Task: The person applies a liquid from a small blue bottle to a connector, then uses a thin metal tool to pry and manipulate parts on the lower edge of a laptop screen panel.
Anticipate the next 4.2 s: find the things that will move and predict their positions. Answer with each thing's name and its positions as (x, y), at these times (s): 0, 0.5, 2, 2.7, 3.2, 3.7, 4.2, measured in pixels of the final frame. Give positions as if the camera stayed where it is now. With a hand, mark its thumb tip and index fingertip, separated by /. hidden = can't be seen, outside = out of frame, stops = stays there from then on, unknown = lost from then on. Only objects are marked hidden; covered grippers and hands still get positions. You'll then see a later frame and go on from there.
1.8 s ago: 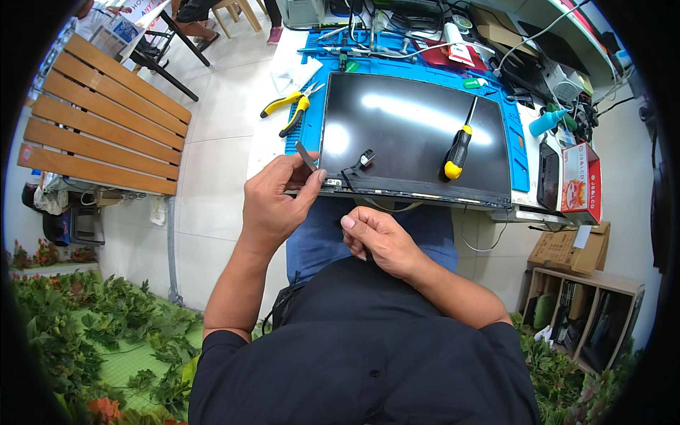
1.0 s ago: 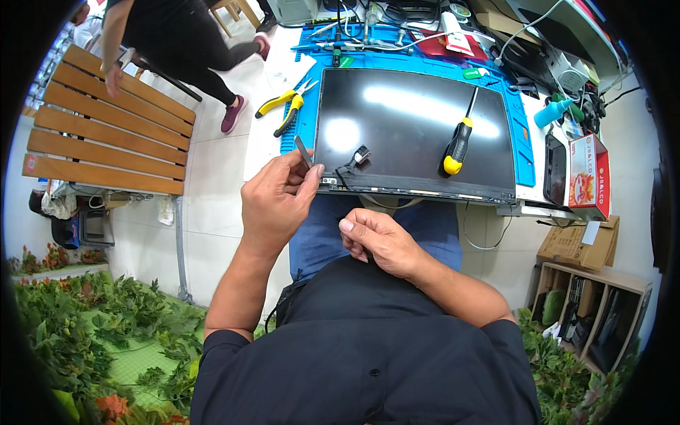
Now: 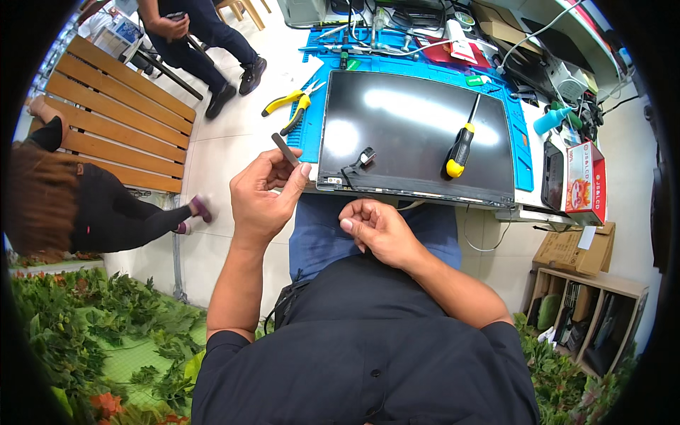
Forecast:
metal tweezers: (291, 157) (286, 163) (280, 171) (293, 192) (316, 208) (299, 203) (295, 209)
left hand: (306, 166)/(297, 154) (298, 172)/(292, 157) (294, 170)/(284, 158) (312, 182)/(307, 173) (307, 192)/(325, 181) (302, 189)/(318, 179) (300, 190)/(314, 182)
right hand: (339, 219)/(339, 221) (356, 183)/(342, 194) (361, 179)/(347, 192) (364, 172)/(344, 187) (360, 175)/(342, 190) stops

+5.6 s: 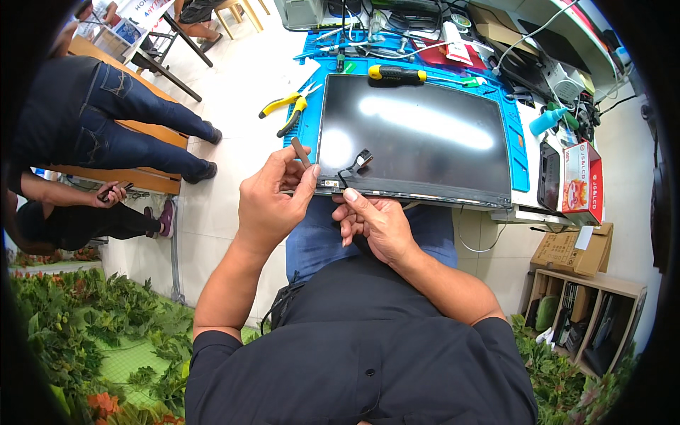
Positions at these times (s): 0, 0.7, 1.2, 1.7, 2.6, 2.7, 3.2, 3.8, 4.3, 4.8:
metal tweezers: (304, 158) (299, 149) (309, 148) (301, 150) (305, 151) (309, 156) (306, 162) (282, 166) (283, 166) (297, 167)
laptop screen panel: (412, 139) (412, 139) (411, 137) (411, 136) (410, 136) (410, 136) (402, 130) (400, 128) (400, 129) (406, 129)
left hand: (313, 169)/(304, 150) (311, 162)/(305, 146) (317, 168)/(313, 150) (311, 165)/(308, 151) (313, 172)/(310, 156) (315, 174)/(311, 156) (316, 176)/(309, 158) (291, 171)/(284, 157) (293, 172)/(288, 158) (305, 174)/(303, 164)
right hand: (351, 190)/(334, 200) (351, 190)/(335, 202) (353, 193)/(336, 204) (352, 194)/(335, 206) (346, 205)/(332, 207) (342, 212)/(329, 213) (343, 230)/(334, 226) (354, 250)/(337, 238) (350, 187)/(342, 174) (351, 191)/(346, 176)

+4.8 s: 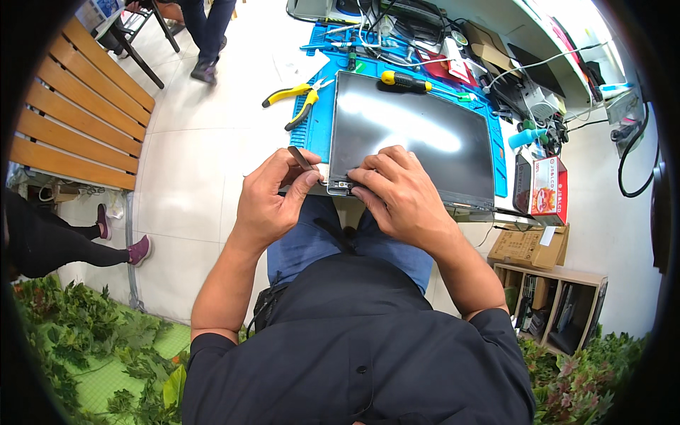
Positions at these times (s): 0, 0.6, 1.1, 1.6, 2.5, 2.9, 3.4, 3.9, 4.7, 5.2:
metal tweezers: (306, 165) (313, 162) (330, 159) (324, 159) (320, 156) (318, 152) (301, 156) (327, 162) (330, 152) (321, 152)
left hand: (315, 173)/(313, 162) (322, 174)/(319, 160) (333, 171)/(333, 157) (330, 171)/(329, 158) (329, 170)/(326, 155) (327, 168)/(324, 155) (313, 171)/(310, 158) (329, 174)/(332, 160) (332, 167)/(335, 156) (327, 169)/(327, 158)
right hand: (360, 193)/(357, 177) (358, 197)/(362, 176) (352, 202)/(356, 176) (352, 203)/(356, 174) (354, 200)/(359, 173) (355, 202)/(354, 180) (356, 199)/(346, 189) (355, 198)/(357, 191) stops

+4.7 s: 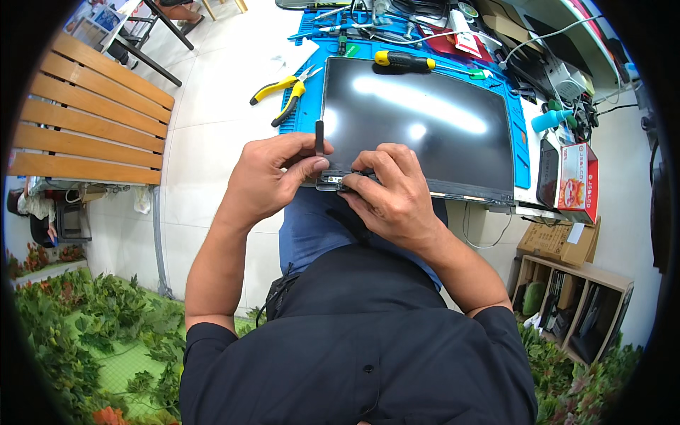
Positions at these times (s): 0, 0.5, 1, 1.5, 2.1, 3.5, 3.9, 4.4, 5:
metal tweezers: (320, 145) (311, 145) (310, 149) (305, 167) (315, 183) (320, 178) (318, 176) (326, 173) (313, 166)
left hand: (322, 161)/(326, 149) (317, 163)/(318, 151) (318, 164)/(316, 150) (317, 177)/(317, 165) (328, 194)/(336, 176) (328, 191)/(332, 177) (330, 186)/(335, 170) (334, 183)/(341, 169) (325, 176)/(327, 160)
right hand: (352, 195)/(353, 183) (354, 196)/(356, 182) (354, 196)/(356, 182) (367, 200)/(369, 187) (368, 204)/(366, 194) (365, 203)/(370, 197) (370, 203)/(377, 194) (384, 201)/(388, 190) (382, 201)/(385, 190)

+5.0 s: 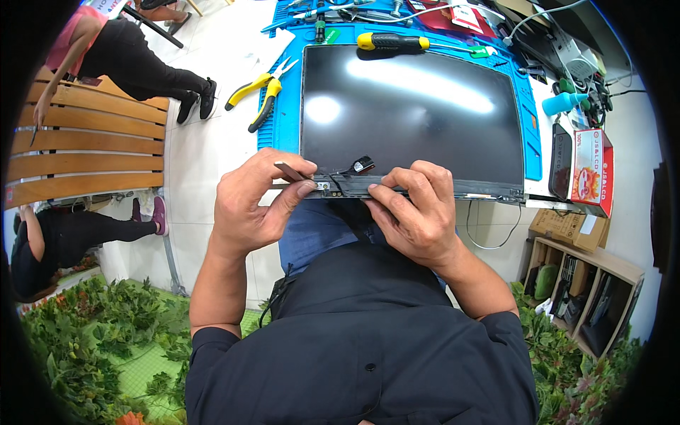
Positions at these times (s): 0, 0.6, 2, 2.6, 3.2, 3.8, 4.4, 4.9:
metal tweezers: (294, 174) (230, 175) (272, 182) (290, 162) (285, 153) (284, 152) (276, 166) (271, 196)
left hand: (309, 182)/(308, 167) (244, 189)/(247, 173) (289, 189)/(272, 161) (304, 175)/(295, 149) (299, 169)/(293, 145) (298, 168)/(292, 142) (298, 179)/(282, 152) (286, 204)/(272, 188)
right hand: (377, 201)/(378, 191) (391, 250)/(398, 247) (438, 265)/(403, 235) unknown

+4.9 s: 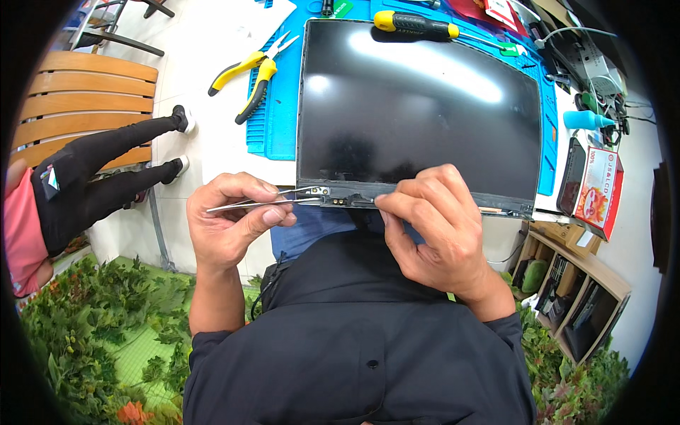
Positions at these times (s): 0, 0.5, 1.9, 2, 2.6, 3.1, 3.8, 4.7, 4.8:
metal tweezers: (263, 202) (300, 208) (294, 208) (291, 209) (298, 206) (308, 199) (309, 200) (301, 202) (301, 203)
left hand: (280, 212)/(264, 191) (294, 221)/(291, 205) (284, 220)/(286, 206) (284, 219)/(284, 206) (288, 219)/(290, 205) (286, 216)/(297, 200) (291, 216)/(298, 201) (286, 216)/(292, 203) (286, 216)/(292, 204)
right hand: (395, 213)/(387, 201) (402, 226)/(395, 222) (395, 232)/(394, 225) (395, 230)/(395, 224) (395, 229)/(394, 223) (395, 227)/(394, 221) (390, 219)/(394, 216) stops

